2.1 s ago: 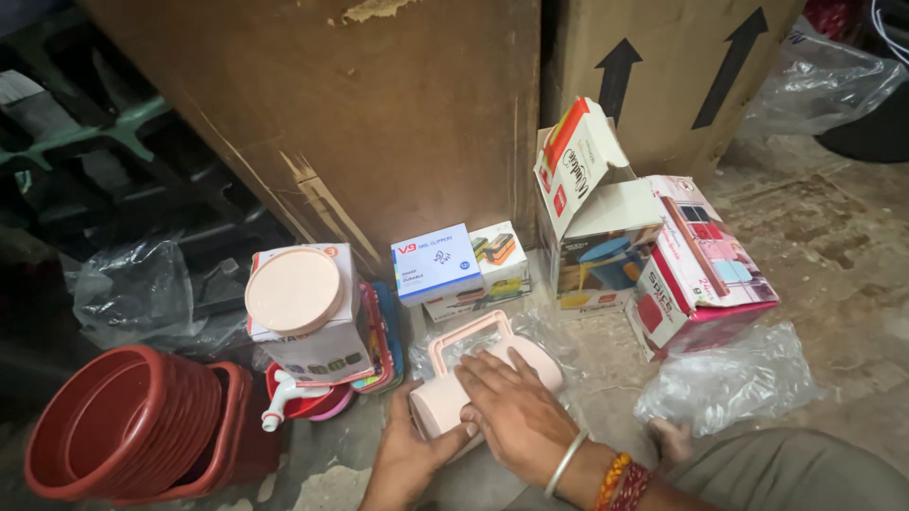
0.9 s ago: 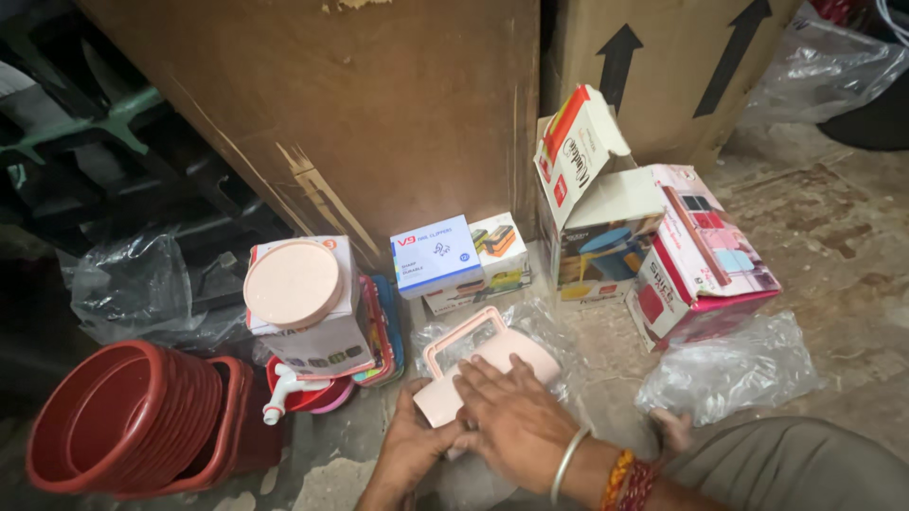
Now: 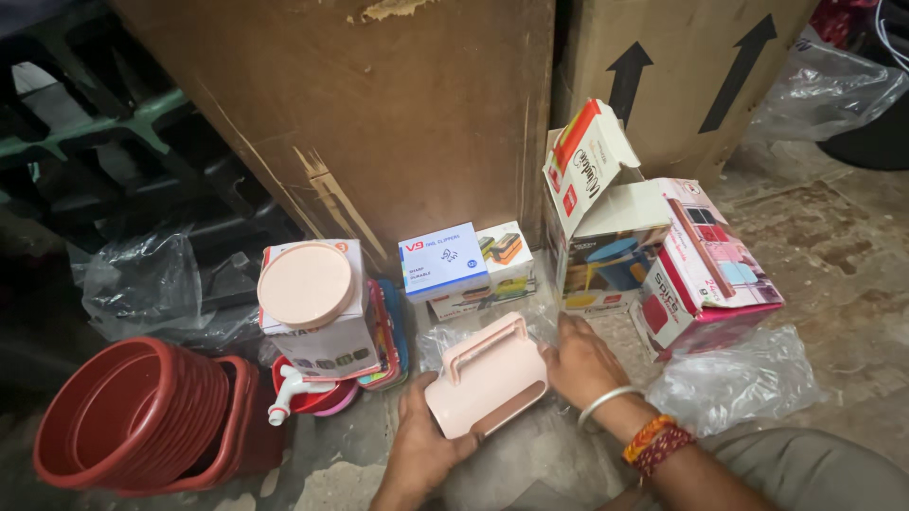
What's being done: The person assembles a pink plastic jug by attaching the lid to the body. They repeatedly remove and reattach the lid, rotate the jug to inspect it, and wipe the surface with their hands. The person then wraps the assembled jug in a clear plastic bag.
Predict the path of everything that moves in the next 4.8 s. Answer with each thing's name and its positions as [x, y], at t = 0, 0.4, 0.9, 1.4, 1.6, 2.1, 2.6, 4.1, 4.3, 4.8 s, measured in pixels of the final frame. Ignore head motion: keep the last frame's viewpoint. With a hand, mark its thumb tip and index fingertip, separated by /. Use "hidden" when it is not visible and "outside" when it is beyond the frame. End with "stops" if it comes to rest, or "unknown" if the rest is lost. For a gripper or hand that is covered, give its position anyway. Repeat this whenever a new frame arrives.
pink jug with handle and clear rim: [486, 386] [489, 392] [492, 395] [489, 393] [482, 386] [490, 385] [509, 367] [486, 392] [497, 390] [469, 352]
left hand: [476, 438]/[430, 370] [478, 444]/[439, 372] [481, 454]/[449, 372] [480, 449]/[443, 370] [476, 439]/[436, 371] [479, 438]/[436, 362] [522, 459]/[496, 399] [444, 248]/[403, 243] [506, 294]/[401, 260] [455, 315]/[461, 308]
right hand: [546, 345]/[565, 316] [468, 419]/[468, 356] [463, 416]/[489, 362] [471, 389]/[478, 346] [468, 400]/[468, 354] [525, 343]/[542, 311] [593, 298]/[570, 329] [544, 305]/[549, 361] [550, 302]/[554, 356] [543, 293]/[519, 316]

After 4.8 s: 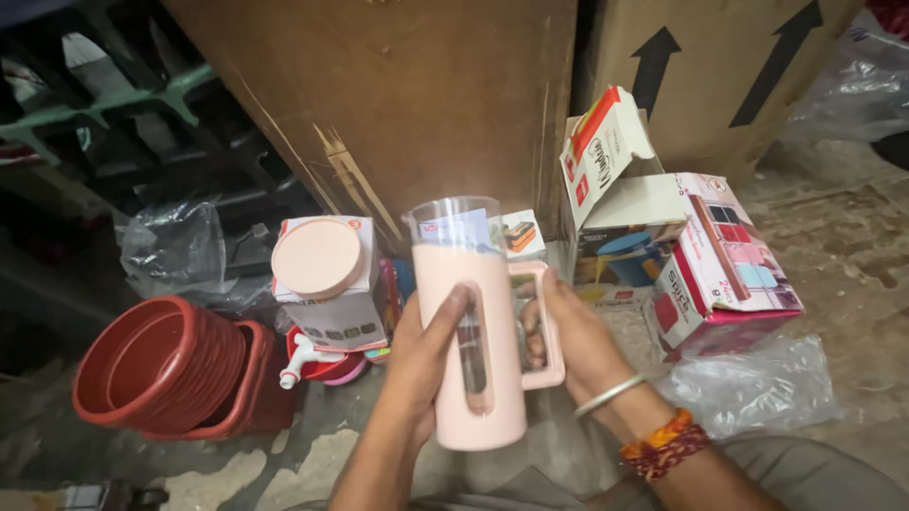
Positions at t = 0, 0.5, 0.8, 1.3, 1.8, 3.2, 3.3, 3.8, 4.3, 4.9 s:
pink jug with handle and clear rim: [470, 329] [473, 324] [478, 308] [458, 251] [474, 283] [466, 294] [475, 296] [477, 289] [480, 289] [458, 280]
left hand: [457, 291]/[465, 286] [417, 240]/[477, 250] [446, 325]/[470, 308] [440, 274]/[413, 245] [456, 204]/[395, 175] [432, 215]/[410, 179] [436, 217]/[422, 185] [516, 313]/[415, 263] [498, 228]/[399, 198] [437, 345]/[446, 312]
right hand: [550, 275]/[524, 298] [551, 271]/[527, 305] [557, 264]/[523, 268] [468, 311]/[476, 228] [480, 335]/[473, 280] [538, 266]/[525, 267] [546, 257]/[514, 274] [551, 263]/[531, 285] [551, 269]/[533, 286] [535, 268]/[511, 281]

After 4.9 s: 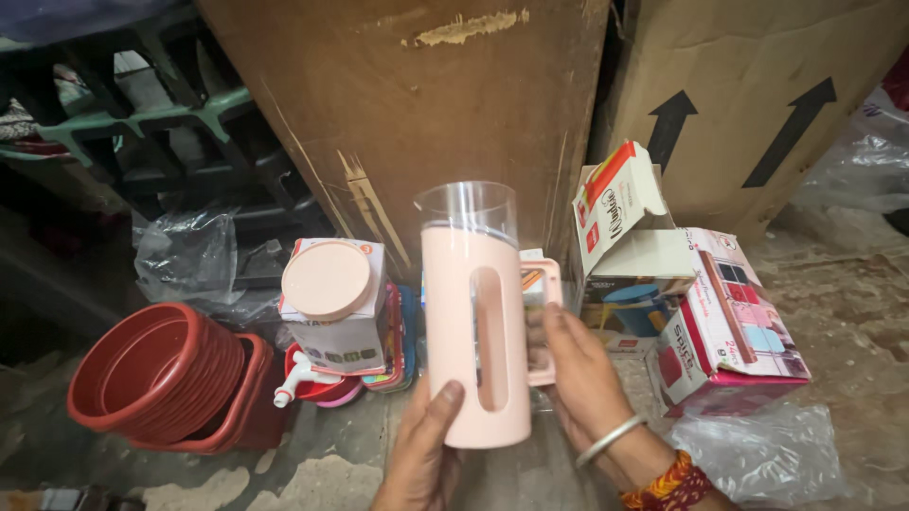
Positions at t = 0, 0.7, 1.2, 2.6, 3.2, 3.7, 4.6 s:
pink jug with handle and clear rim: [476, 319] [526, 296] [515, 324] [475, 311] [478, 358] [481, 395] [472, 387]
left hand: [451, 383]/[461, 349] [528, 367]/[480, 292] [519, 283]/[447, 242] [385, 171]/[381, 246] [353, 324]/[391, 343] [374, 360]/[406, 384] [360, 374]/[396, 400]
right hand: [553, 314]/[527, 324] [545, 312]/[520, 298] [533, 331]/[515, 299] [552, 318]/[519, 324] [543, 360]/[546, 307] [545, 356]/[535, 343] [537, 372]/[535, 331]

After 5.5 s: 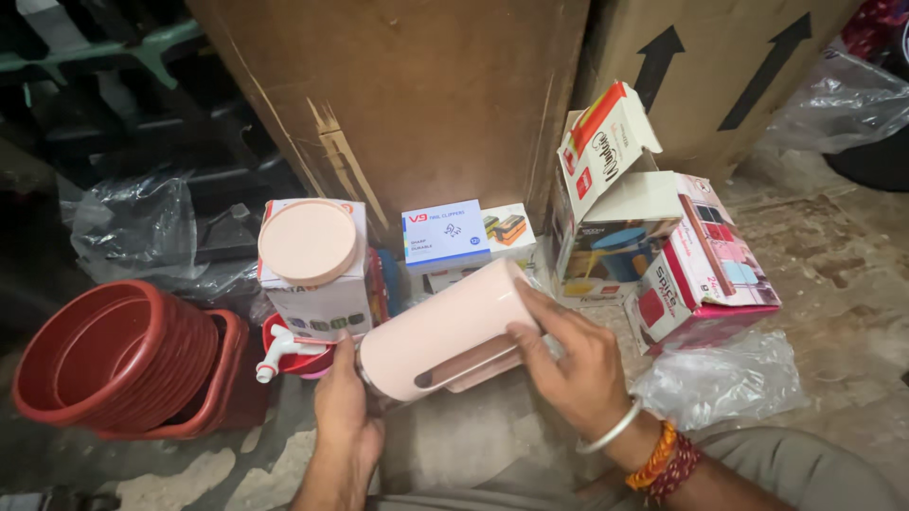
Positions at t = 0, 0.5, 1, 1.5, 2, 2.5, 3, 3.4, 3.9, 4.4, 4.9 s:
pink jug with handle and clear rim: [445, 335] [448, 334] [451, 335] [454, 343] [466, 344] [481, 349] [481, 340] [485, 346] [482, 348] stops
left hand: [343, 340]/[371, 339] [354, 340]/[380, 347] [363, 342]/[382, 347] [368, 340]/[390, 350] [362, 337]/[410, 342] [399, 348]/[422, 350] [387, 340]/[409, 340] [400, 338]/[425, 345] [399, 337]/[420, 347] [415, 343]/[419, 357] [425, 348]/[431, 357]
right hand: [517, 327]/[522, 280] [500, 339]/[523, 297] [498, 346]/[529, 283] [500, 362]/[515, 286] [519, 327]/[538, 284] [556, 280]/[549, 304] [543, 303]/[534, 271] [551, 295]/[542, 296] [503, 359]/[504, 309] [513, 318]/[540, 280] [478, 355]/[522, 276]

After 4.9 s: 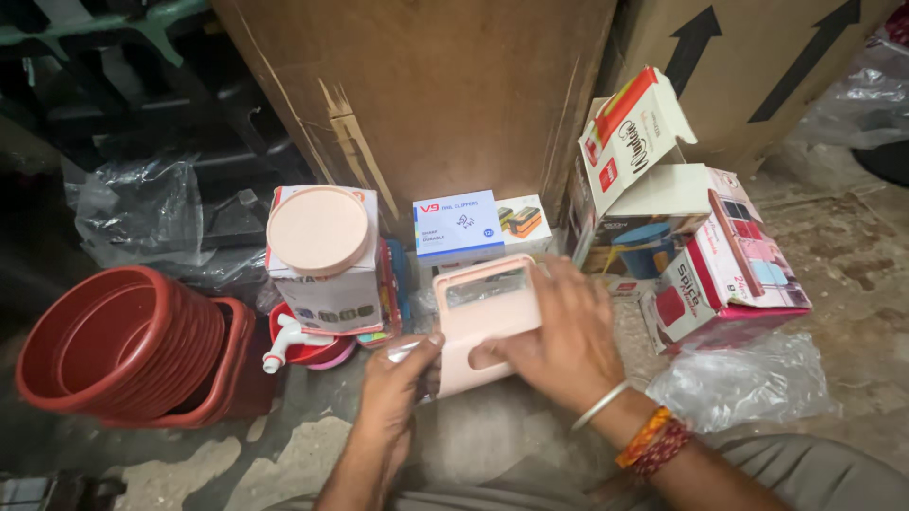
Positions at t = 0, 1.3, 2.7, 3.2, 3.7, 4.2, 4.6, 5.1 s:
pink jug with handle and clear rim: [490, 341] [488, 350] [492, 357] [499, 355] [493, 357] [486, 362] [483, 350] [505, 326]
left hand: [436, 338]/[442, 348] [428, 341]/[444, 350] [449, 351]/[456, 365] [445, 347]/[456, 357] [428, 342]/[443, 358] [442, 351]/[452, 361] [479, 374]/[474, 360] [517, 389]/[443, 295]
right hand: [491, 347]/[540, 266] [527, 343]/[551, 319] [530, 306]/[521, 301] [476, 381]/[499, 320] [489, 410]/[505, 320] [504, 335]/[514, 300] [504, 370]/[524, 368] [570, 291]/[549, 294]

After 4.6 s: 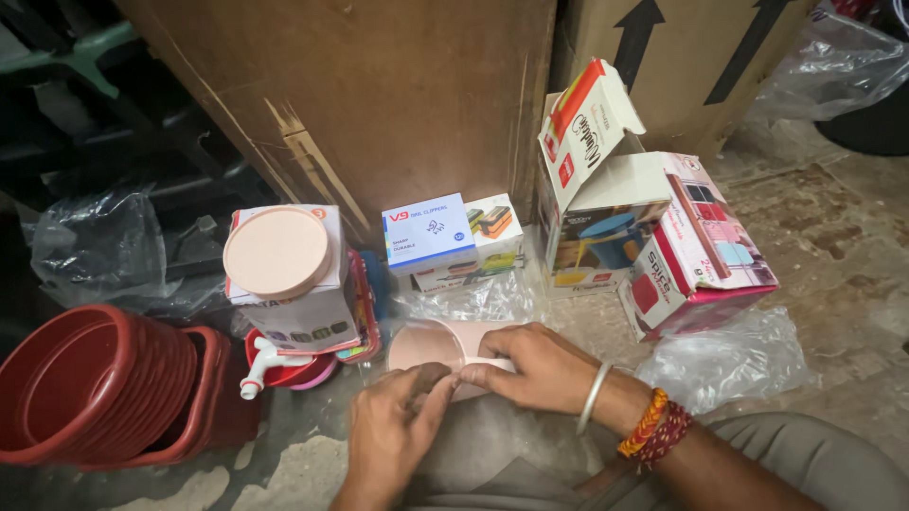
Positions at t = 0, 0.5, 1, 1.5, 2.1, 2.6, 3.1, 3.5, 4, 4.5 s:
pink jug with handle and clear rim: [452, 361] [472, 335] [453, 333] [446, 341] [455, 341] [463, 344] [460, 335] [451, 338] [432, 344] [426, 338]
left hand: [448, 386]/[444, 372] [487, 397]/[404, 310] [468, 399]/[411, 309] [362, 344]/[401, 357] [367, 350]/[401, 352] [382, 360]/[401, 354] [394, 363]/[381, 329] [374, 363]/[395, 331] [441, 391]/[371, 318] [457, 367]/[387, 307]
right hand: [474, 380]/[495, 375] [535, 293]/[515, 298] [502, 316]/[500, 295] [524, 291]/[509, 306] [537, 287]/[522, 302] [540, 271]/[528, 296] [546, 269]/[544, 298] [546, 273]/[524, 281] [513, 318]/[498, 330] [503, 314]/[497, 292]

